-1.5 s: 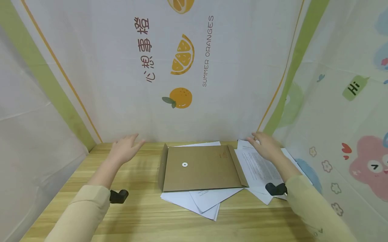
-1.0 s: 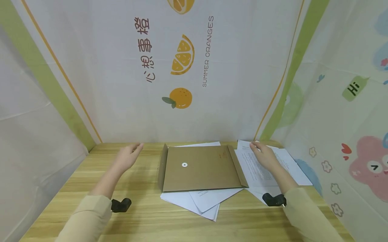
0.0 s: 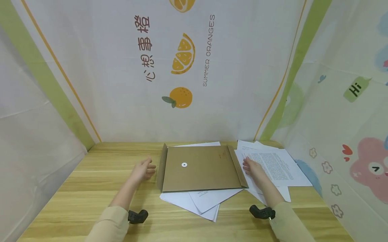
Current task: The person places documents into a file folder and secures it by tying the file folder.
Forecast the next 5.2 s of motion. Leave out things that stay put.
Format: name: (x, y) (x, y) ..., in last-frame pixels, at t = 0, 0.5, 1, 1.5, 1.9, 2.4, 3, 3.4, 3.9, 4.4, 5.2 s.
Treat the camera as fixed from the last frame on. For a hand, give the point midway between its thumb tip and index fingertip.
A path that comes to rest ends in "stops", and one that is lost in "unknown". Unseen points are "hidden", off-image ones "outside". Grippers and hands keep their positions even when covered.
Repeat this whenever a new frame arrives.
brown string-tie file folder: (201, 167) (201, 167) (199, 168) (198, 168) (196, 167) (192, 168) (188, 163) (188, 159) (188, 157) (188, 156) (180, 160)
left hand: (147, 160) (152, 161) (152, 162) (151, 164) (154, 165) (154, 167) (147, 163) (146, 162) (148, 164) (148, 163) (128, 164)
right hand: (243, 159) (242, 162) (243, 161) (241, 163) (237, 165) (237, 164) (238, 159) (229, 160) (212, 165) (197, 170) (196, 168)

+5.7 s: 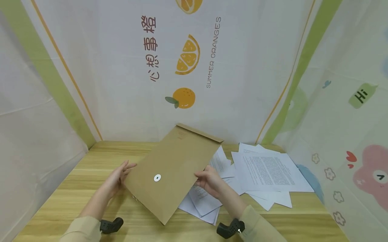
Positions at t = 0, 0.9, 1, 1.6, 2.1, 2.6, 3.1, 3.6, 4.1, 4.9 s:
brown string-tie file folder: (172, 166) (160, 169) (159, 168) (143, 167) (134, 172) (125, 176) (119, 178) stops
left hand: (129, 163) (127, 173) (125, 173) (110, 179) (103, 184) (96, 190) (96, 195) (102, 201) (98, 207) (109, 195)
right hand: (191, 170) (182, 169) (181, 170) (173, 181) (169, 183) (169, 181) (165, 182) (162, 183) (162, 182) (159, 184)

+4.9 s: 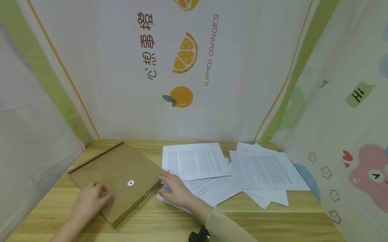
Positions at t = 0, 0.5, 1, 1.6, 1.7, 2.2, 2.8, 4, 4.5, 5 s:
left hand: (106, 195) (126, 197) (130, 199) (134, 201) (132, 202) (129, 200) (131, 202) (133, 205) (137, 201) (145, 179)
right hand: (155, 184) (158, 186) (160, 192) (161, 195) (161, 195) (160, 197) (160, 198) (162, 197) (168, 193) (185, 176)

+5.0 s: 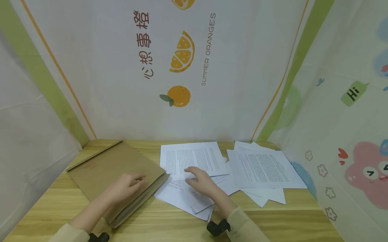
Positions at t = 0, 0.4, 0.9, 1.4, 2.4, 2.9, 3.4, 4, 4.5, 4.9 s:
white printed document: (192, 160) (192, 160) (192, 160) (193, 160) (195, 159) (199, 154) (201, 149) (205, 139) (206, 144) (198, 159)
left hand: (142, 179) (149, 163) (155, 155) (159, 152) (164, 152) (168, 147) (166, 145) (172, 150) (168, 150) (169, 154)
right hand: (182, 175) (209, 159) (223, 159) (222, 159) (227, 161) (233, 156) (236, 156) (214, 155) (216, 157) (216, 162)

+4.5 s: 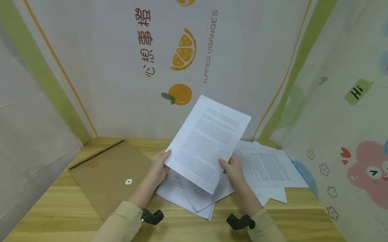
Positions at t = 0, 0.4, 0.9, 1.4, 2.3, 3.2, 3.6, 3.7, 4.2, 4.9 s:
brown string-tie file folder: (116, 177) (116, 177) (116, 177) (116, 177) (116, 177) (116, 177) (118, 173) (118, 172) (120, 169) (119, 168)
white printed document: (207, 143) (200, 158) (193, 168) (182, 152) (193, 165) (199, 174) (201, 176) (202, 177) (202, 186) (199, 191)
left hand: (169, 149) (171, 153) (166, 155) (154, 152) (140, 167) (136, 195) (134, 193) (136, 191) (142, 191) (142, 191)
right hand: (217, 156) (218, 160) (217, 167) (217, 170) (223, 175) (230, 180) (232, 182) (233, 182) (234, 187) (231, 189)

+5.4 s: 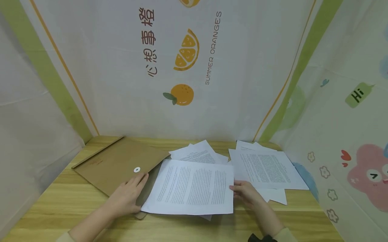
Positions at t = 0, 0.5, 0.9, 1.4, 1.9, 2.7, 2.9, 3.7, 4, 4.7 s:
white printed document: (193, 186) (184, 186) (172, 186) (158, 184) (152, 182) (155, 174) (154, 173) (156, 178) hidden hidden
left hand: (140, 191) (143, 185) (142, 180) (140, 181) (141, 180) (142, 183) (141, 183) (145, 184) (147, 185) (171, 180)
right hand: (224, 187) (216, 188) (201, 186) (184, 186) (173, 187) (155, 180) (153, 180) (157, 180) (162, 178) (198, 166)

